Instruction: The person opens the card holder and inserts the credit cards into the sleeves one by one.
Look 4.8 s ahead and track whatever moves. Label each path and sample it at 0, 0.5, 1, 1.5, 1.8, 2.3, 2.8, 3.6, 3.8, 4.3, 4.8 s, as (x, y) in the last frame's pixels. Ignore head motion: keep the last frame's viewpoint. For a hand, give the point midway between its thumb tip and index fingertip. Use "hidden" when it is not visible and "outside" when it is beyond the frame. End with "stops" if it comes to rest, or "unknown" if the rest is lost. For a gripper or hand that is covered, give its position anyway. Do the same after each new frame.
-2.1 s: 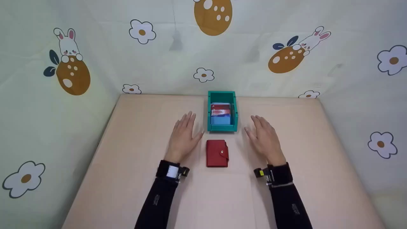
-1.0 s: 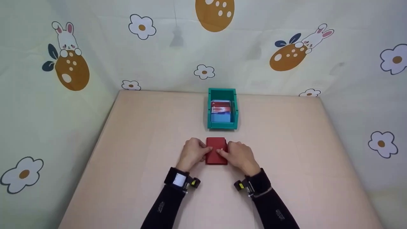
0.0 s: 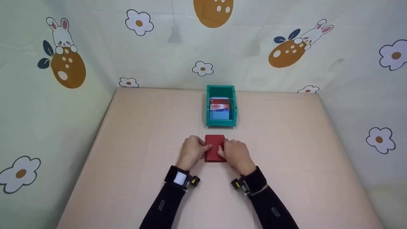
left hand: (206, 149) (206, 149) (206, 150) (212, 146) (215, 146) (216, 145) (216, 145) (214, 145) (216, 146) (212, 144) (193, 144)
right hand: (221, 150) (220, 149) (230, 147) stops

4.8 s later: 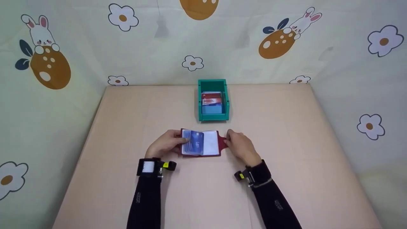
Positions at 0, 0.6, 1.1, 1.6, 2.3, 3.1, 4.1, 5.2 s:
light blue card with black stripe: (212, 109) (212, 109) (212, 109) (212, 109) (211, 109) (211, 107) (219, 117) (218, 123)
left hand: (186, 140) (181, 141) (188, 141) (190, 141) (190, 140) (192, 139) (203, 145) (203, 144)
right hand: (224, 143) (223, 143) (223, 143) (221, 116) (210, 108) (212, 109) (218, 118) (218, 124)

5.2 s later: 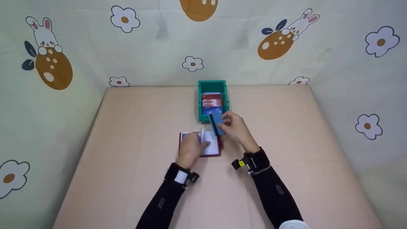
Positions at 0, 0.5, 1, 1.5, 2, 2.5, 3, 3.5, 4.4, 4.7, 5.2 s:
light blue card with black stripe: (218, 123) (214, 125) (209, 135) (204, 142) (202, 143) (204, 142) (204, 142) (203, 142) (199, 142) (198, 142) (195, 142)
left hand: (203, 144) (190, 138) (185, 141) stops
right hand: (217, 124) (214, 125) (210, 133) (207, 138) (205, 141) (206, 138) (207, 139) (206, 139) (201, 138) (201, 138) (199, 140)

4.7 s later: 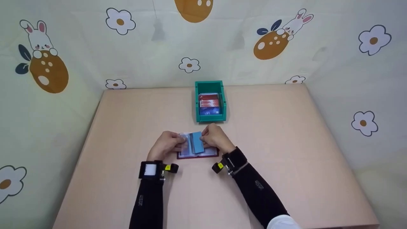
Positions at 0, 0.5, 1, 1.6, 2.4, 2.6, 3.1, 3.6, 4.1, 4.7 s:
light blue card with black stripe: (196, 142) (193, 143) (189, 143) stops
left hand: (182, 141) (183, 142) (183, 143) (178, 139) (176, 135) (179, 136) stops
right hand: (199, 139) (197, 141) (193, 141) (199, 133) (204, 108) stops

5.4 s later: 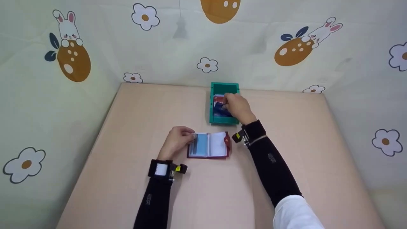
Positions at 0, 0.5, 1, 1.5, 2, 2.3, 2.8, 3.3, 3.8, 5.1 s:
dark blue VIP card: (222, 109) (225, 105) (217, 106) (204, 121) (201, 127) (197, 130) (199, 139) stops
left hand: (191, 137) (191, 136) (191, 133) (194, 127) (195, 128) (191, 131) (192, 140) stops
right hand: (221, 107) (224, 102) (217, 105) (205, 117) (203, 124) (206, 130) (214, 142) (215, 143) (216, 137) (213, 134)

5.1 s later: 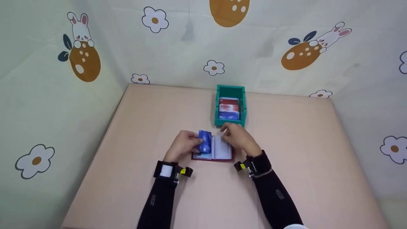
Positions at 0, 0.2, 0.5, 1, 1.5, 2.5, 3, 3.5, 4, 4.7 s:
light blue card with black stripe: (204, 155) (204, 155) (204, 155) (204, 155) (204, 155) (204, 155) hidden hidden hidden (209, 147)
dark blue VIP card: (205, 142) (205, 142) (206, 143) (209, 144) (207, 144) (217, 134) (227, 128) (227, 128) (228, 128) (220, 130)
left hand: (199, 142) (199, 143) (200, 143) (203, 145) (202, 144) (210, 135) (222, 153) (221, 153) (218, 150) (197, 145)
right hand: (219, 137) (219, 137) (220, 138) (222, 140) (223, 141) (221, 131) (230, 127) (230, 127) (231, 127) (222, 130)

